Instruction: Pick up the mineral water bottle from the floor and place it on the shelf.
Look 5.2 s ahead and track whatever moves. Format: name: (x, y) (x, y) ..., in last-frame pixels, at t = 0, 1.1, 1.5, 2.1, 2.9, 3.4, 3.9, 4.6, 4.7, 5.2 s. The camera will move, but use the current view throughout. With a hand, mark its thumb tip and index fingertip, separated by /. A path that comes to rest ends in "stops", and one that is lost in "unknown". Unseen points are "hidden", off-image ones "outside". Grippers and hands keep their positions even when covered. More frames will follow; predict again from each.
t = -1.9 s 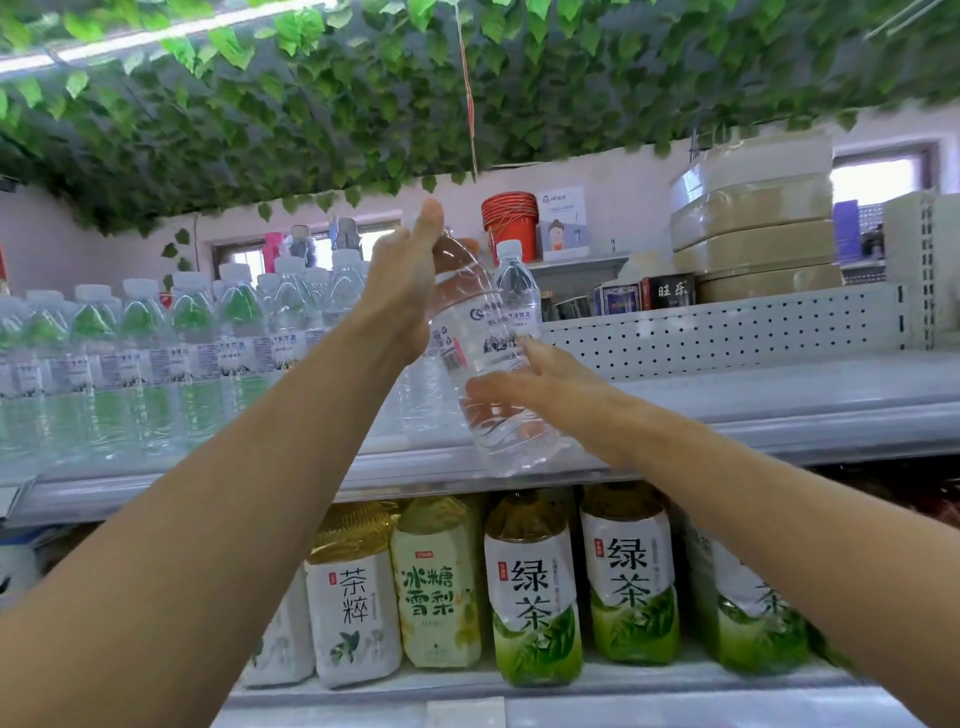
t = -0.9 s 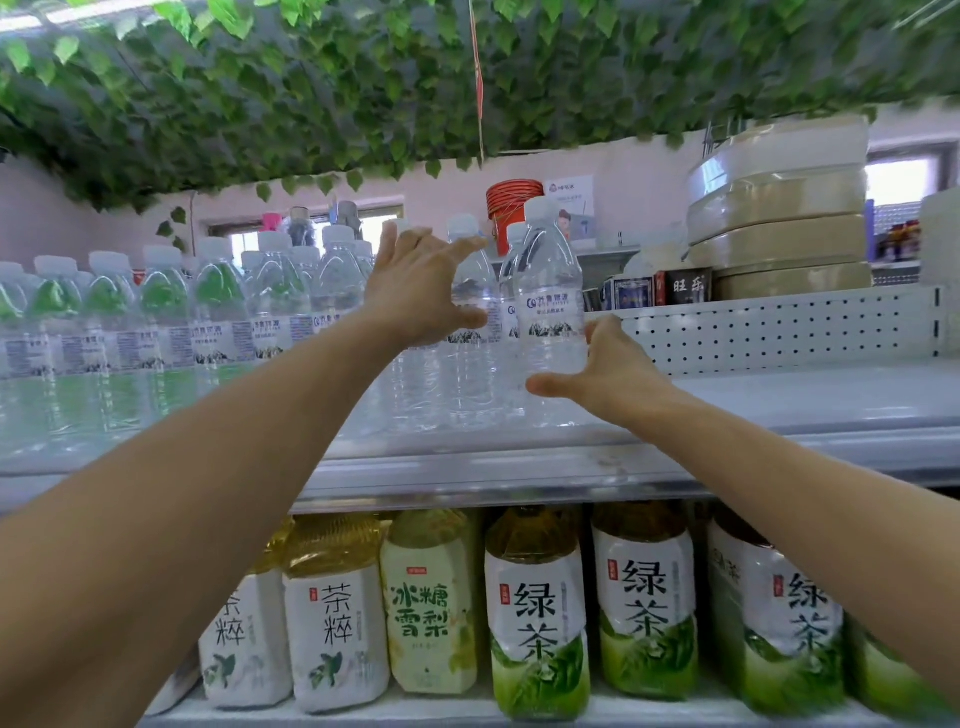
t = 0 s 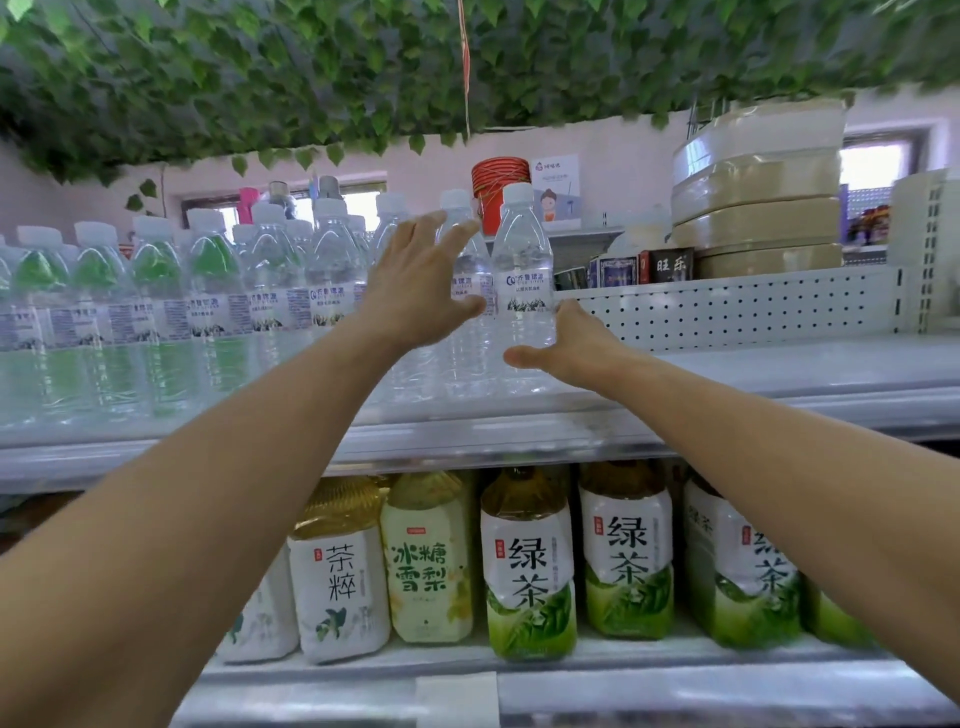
clear white-capped water bottle: (523, 293) hidden hidden hidden hidden hidden hidden (566, 246) stops
clear white-capped water bottle: hidden outside outside outside outside hidden hidden (925, 510) (835, 391) (650, 264)
clear white-capped water bottle: hidden outside outside outside outside hidden hidden outside (649, 612) (547, 429)
left hand: (482, 302)/(470, 215) outside outside outside outside outside outside (769, 472)/(691, 490) (691, 373)/(627, 409) (563, 245)/(524, 292)
right hand: (506, 351)/(552, 311) outside outside outside outside outside unknown

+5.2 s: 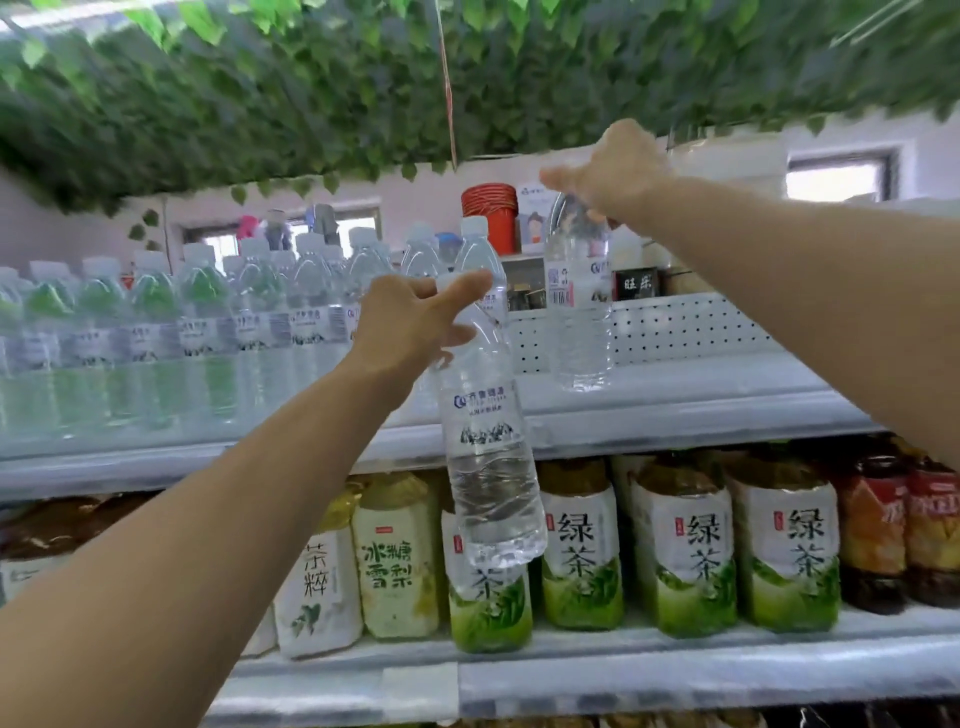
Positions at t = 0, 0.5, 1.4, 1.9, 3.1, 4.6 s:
clear white-capped water bottle: (579, 285) (572, 299) (531, 305) (531, 306) (531, 306) hidden
clear white-capped water bottle: (486, 428) (499, 407) (485, 409) (496, 394) (547, 300) (540, 317)
left hand: (490, 272)/(466, 311) (504, 271)/(474, 309) (489, 277)/(477, 304) (503, 257)/(486, 293) (497, 299)/(486, 231) outside/(615, 629)
right hand: (539, 169)/(585, 187) (528, 267)/(548, 270) (512, 349)/(536, 332) (534, 298)/(561, 295) (537, 351)/(574, 319) outside/(828, 643)

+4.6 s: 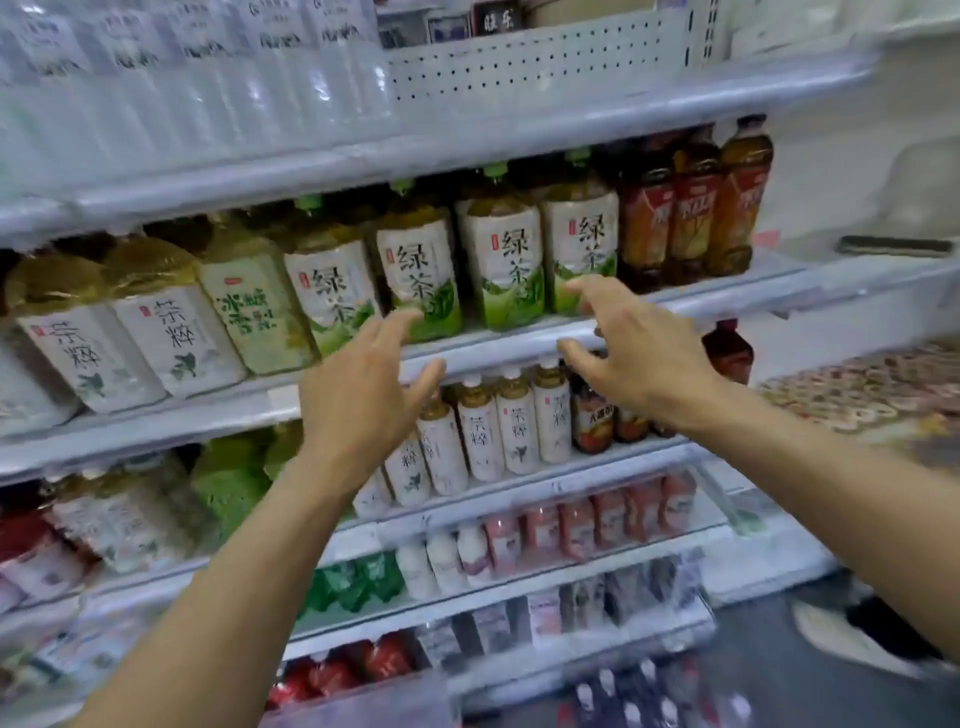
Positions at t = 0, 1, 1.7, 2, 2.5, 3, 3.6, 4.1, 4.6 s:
clear white-capped water bottle: (735, 708) (735, 708) outside outside outside (947, 691) outside (758, 10) outside
clear white-capped water bottle: hidden (772, 681) outside outside outside (832, 682) (701, 465) (515, 238) (381, 142)
left hand: (444, 352)/(419, 302) (783, 726)/(771, 721) (746, 718)/(743, 709) outside/(760, 721) outside/(799, 724) (873, 644)/(832, 628) (752, 292)/(723, 337) outside/(543, 83) outside
right hand: (558, 336)/(563, 283) (855, 716)/(850, 706) outside outside outside (902, 657)/(899, 629) (882, 279)/(863, 285) outside outside

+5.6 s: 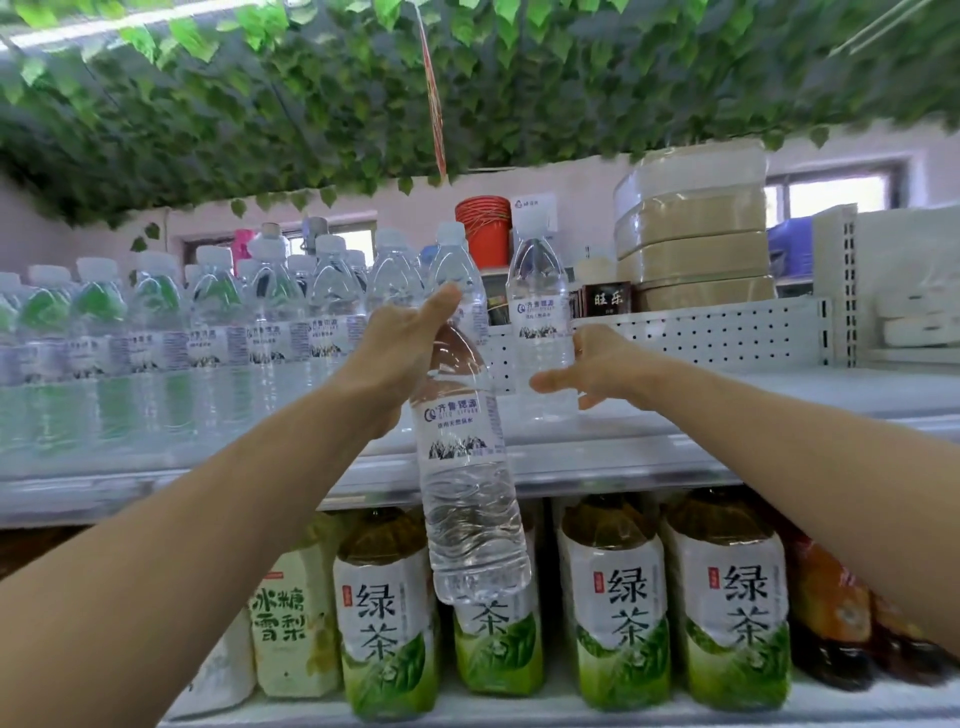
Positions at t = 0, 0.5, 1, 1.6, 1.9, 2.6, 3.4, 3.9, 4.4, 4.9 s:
clear white-capped water bottle: (540, 315) (512, 319) (505, 295) (505, 295) (505, 295) hidden hidden hidden hidden hidden
clear white-capped water bottle: (465, 447) (451, 439) (457, 384) (543, 293) (525, 315) stops
left hand: (457, 285)/(470, 341) (439, 276)/(457, 333) (447, 219)/(458, 277) (456, 245)/(433, 205) (476, 315)/(464, 241) (473, 321)/(459, 244) (611, 479)/(590, 387) outside outside unknown
right hand: (525, 387)/(545, 364) (498, 384)/(521, 357) (499, 297)/(501, 342) (510, 334)/(529, 312) (501, 353)/(521, 334) (505, 372)/(523, 348) (691, 475)/(692, 406) outside outside outside

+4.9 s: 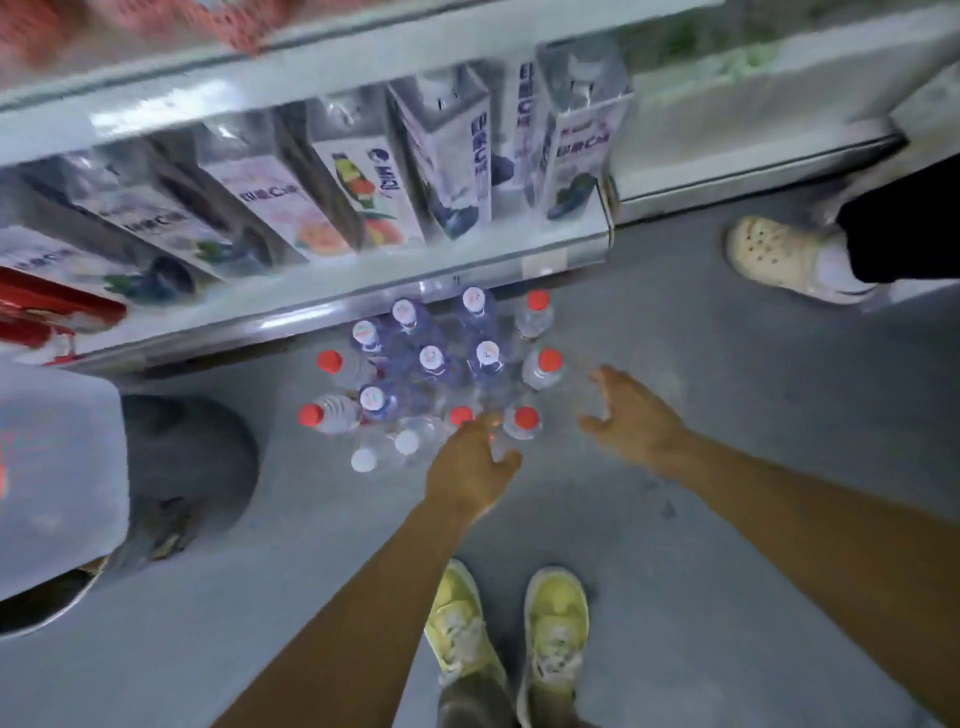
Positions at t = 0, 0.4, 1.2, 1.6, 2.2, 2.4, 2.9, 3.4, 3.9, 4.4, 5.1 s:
clear white-capped water bottle: (417, 438) (417, 438) (417, 438) (413, 443) (362, 470) (237, 493) hidden hidden hidden hidden hidden
clear white-capped water bottle: (374, 456) (374, 456) (374, 456) (373, 462) (283, 544) (16, 633) hidden hidden hidden hidden hidden
left hand: (517, 454)/(498, 420) (537, 433)/(524, 400) (387, 485)/(351, 476) (387, 466)/(368, 441) (291, 503)/(284, 479) outside/(28, 452) unknown
right hand: (578, 422)/(591, 378) (528, 379)/(536, 350) (413, 471)/(413, 421) (395, 453)/(405, 431) (324, 466)/(343, 431) (38, 396)/(156, 331) unknown

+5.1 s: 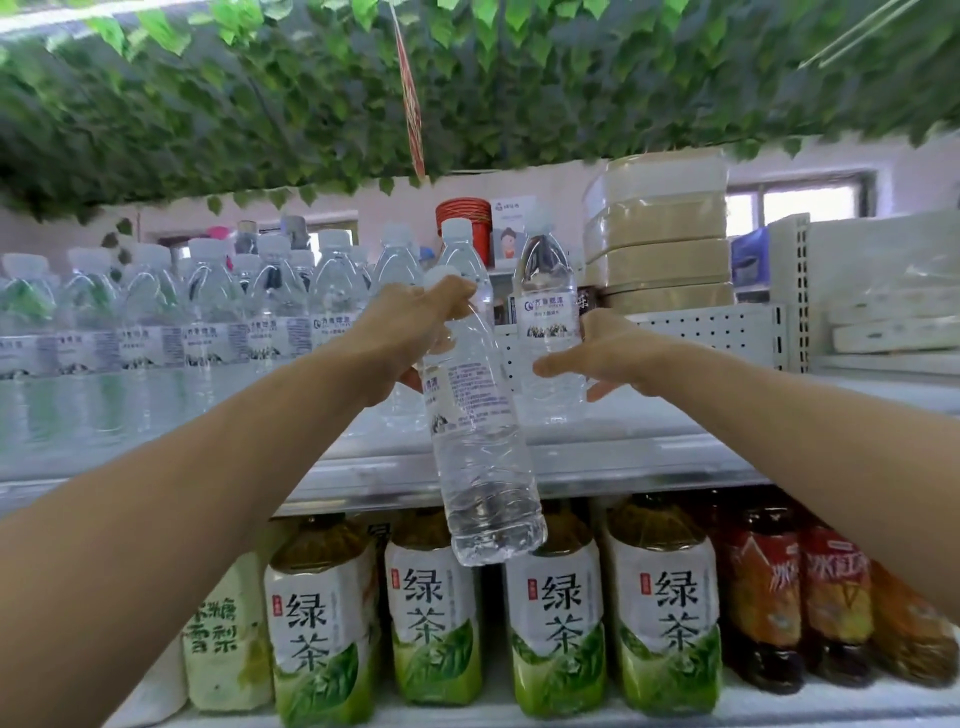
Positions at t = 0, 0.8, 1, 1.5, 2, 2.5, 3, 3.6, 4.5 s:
clear white-capped water bottle: (547, 315) (520, 311) (507, 298) (507, 298) (507, 298) hidden hidden hidden hidden
clear white-capped water bottle: (477, 420) (480, 388) (483, 340) (554, 278) (544, 315) (524, 321) (520, 314) hidden hidden
left hand: (467, 275)/(476, 314) (474, 243)/(465, 277) (481, 200)/(454, 238) (474, 170)/(468, 189) (481, 299)/(473, 230) (477, 308)/(466, 235) (501, 368)/(490, 287) outside/(640, 676) outside
right hand: (527, 371)/(545, 348) (513, 338)/(533, 342) (496, 259)/(489, 320) (516, 329)/(532, 306) (522, 372)/(549, 360) (505, 372)/(532, 354) (550, 357)/(569, 315) outside/(784, 685) outside

